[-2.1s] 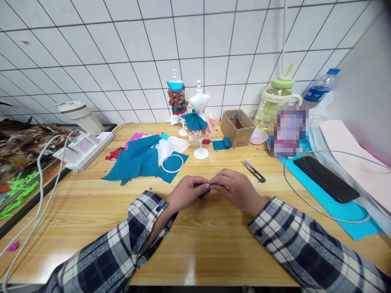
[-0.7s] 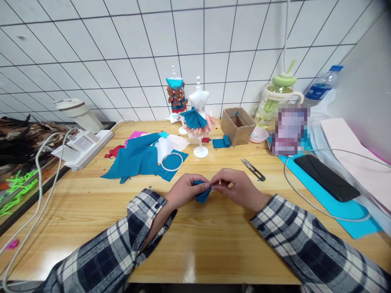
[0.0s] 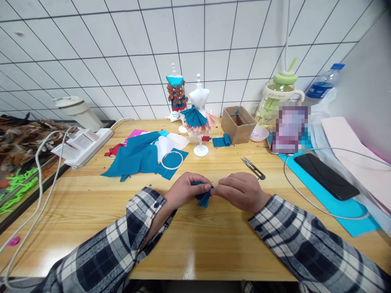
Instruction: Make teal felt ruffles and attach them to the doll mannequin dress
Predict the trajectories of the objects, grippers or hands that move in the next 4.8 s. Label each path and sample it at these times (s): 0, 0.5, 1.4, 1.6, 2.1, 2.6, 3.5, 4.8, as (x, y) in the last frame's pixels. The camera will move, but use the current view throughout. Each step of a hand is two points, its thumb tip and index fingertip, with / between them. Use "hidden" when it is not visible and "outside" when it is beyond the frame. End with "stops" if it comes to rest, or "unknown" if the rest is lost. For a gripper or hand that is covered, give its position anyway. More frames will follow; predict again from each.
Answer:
pleated teal felt ruffle: (203, 196) (204, 193) (206, 194) (207, 196) (207, 200) (207, 195) (206, 183) (211, 182)
left hand: (213, 188)/(212, 191) (212, 187)/(213, 189) (213, 185)/(213, 187) (214, 187)/(214, 189) (214, 190)/(214, 190) (211, 184)/(212, 187) (205, 170)/(208, 169) (211, 180)/(206, 177)
right hand: (216, 193)/(215, 193) (212, 187)/(210, 183) (214, 189)/(219, 190) (213, 189)/(219, 189) (215, 193)/(219, 192) (218, 191)/(215, 182) (214, 177)/(215, 178) (214, 174)/(212, 174)

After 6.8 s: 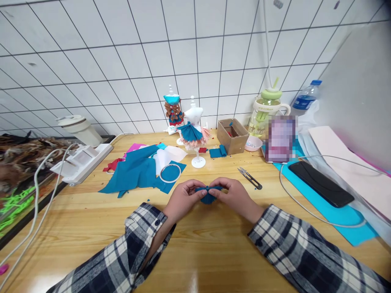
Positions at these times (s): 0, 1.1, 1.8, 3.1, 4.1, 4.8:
pleated teal felt ruffle: (208, 195) (209, 182) (218, 142) (217, 147) stops
white mini mannequin with teal and pink skirt: (195, 133) (193, 133) (212, 146) (215, 147) stops
left hand: (209, 193)/(205, 186) (196, 164)/(189, 156) (210, 175)/(210, 174) (211, 177)/(210, 180) (210, 177)/(208, 182) (211, 178)/(206, 185)
right hand: (210, 190)/(209, 187) (216, 178)/(216, 179) (222, 134)/(220, 135) (220, 137)/(223, 126) (230, 139)/(228, 136) (227, 140)/(230, 131)

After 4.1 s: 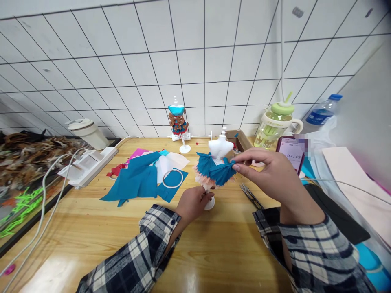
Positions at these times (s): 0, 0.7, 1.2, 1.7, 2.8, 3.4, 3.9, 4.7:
pleated teal felt ruffle: (222, 173) (221, 171) (226, 178) (223, 168) (212, 159) (213, 162) (214, 163) (221, 170)
white mini mannequin with teal and pink skirt: (216, 168) (219, 168) (223, 173) (220, 166) (210, 161) (212, 161) (213, 161) (219, 166)
right hand: (233, 165)/(231, 160) (230, 164)/(234, 153) (233, 171)/(231, 166) (232, 161)/(236, 142) (223, 172)/(220, 157) (224, 165)/(221, 162) (217, 175)/(215, 167) (226, 159)/(232, 137)

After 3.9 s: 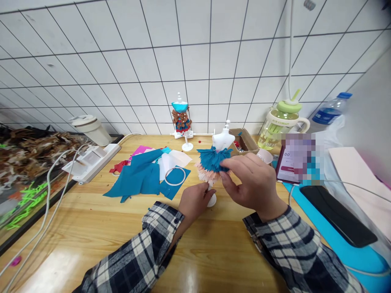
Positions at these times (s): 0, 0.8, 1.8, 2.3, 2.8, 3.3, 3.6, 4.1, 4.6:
pleated teal felt ruffle: (220, 160) (226, 169) (214, 159) (201, 162) (206, 157) stops
white mini mannequin with teal and pink skirt: (217, 160) (223, 164) (210, 158) (199, 160) (206, 154) stops
thin white tape roll: (175, 176) (175, 176) (175, 176) (175, 176) (175, 176) (175, 176) (176, 178) (166, 175) (163, 175)
small teal felt rectangles: hidden hidden hidden (226, 162) (226, 162) (225, 161) (222, 204) (207, 209) (202, 214)
left hand: (213, 190)/(205, 197) (212, 190)/(206, 197) (210, 185)/(214, 190) (205, 181)/(210, 182) (206, 174)/(206, 180) (203, 178)/(202, 169) (182, 183)/(182, 182) (173, 172)/(173, 173) (168, 173)/(165, 161)
right hand: (221, 173)/(219, 165) (231, 157)/(237, 135) (209, 182)/(230, 144) (217, 174)/(225, 147) (237, 168)/(232, 163) (230, 169)/(227, 162) (232, 186)/(229, 184) (221, 195)/(216, 186) (203, 229)/(198, 218)

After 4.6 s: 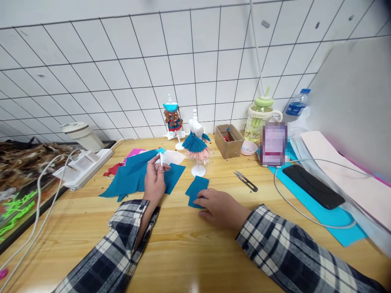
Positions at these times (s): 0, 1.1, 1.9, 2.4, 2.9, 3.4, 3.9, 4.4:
thin white tape roll: (160, 164) (194, 187) (195, 186) (197, 187) (194, 190) (196, 191) (198, 189) (199, 188)
left hand: (164, 166)/(160, 156) (199, 203)/(204, 202) (198, 202)/(202, 202) (199, 202)/(205, 201) (199, 205)/(203, 202) (203, 211)/(205, 204) (201, 207)/(208, 202) (202, 205)/(210, 197)
right hand: (201, 214)/(195, 205) (203, 199)/(200, 189) (206, 197)/(202, 191) (207, 196)/(204, 185) (206, 200)/(200, 193) (206, 200)/(201, 190) (204, 201)/(202, 186) (205, 202)/(201, 186)

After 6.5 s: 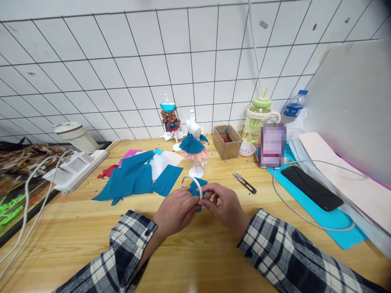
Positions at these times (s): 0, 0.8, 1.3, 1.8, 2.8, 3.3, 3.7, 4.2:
thin white tape roll: (192, 189) (192, 188) (191, 187) (194, 190) (161, 172) (165, 180) stops
short white tape strip: hidden hidden hidden (202, 199) (200, 193) (198, 201) (200, 199) (197, 191)
left hand: (197, 206)/(201, 204) (197, 204)/(198, 205) (195, 200)/(196, 199) (189, 201)/(190, 206) (168, 179)/(170, 178) (182, 188)/(186, 187) (199, 203)/(201, 212) (184, 191)/(210, 199)
right hand: (200, 201)/(200, 191) (201, 199)/(204, 199) (205, 193)/(204, 191) (207, 197)/(206, 201) (210, 196)/(209, 199) (203, 197)/(206, 199) (203, 194)/(205, 198) (203, 200)/(199, 196)

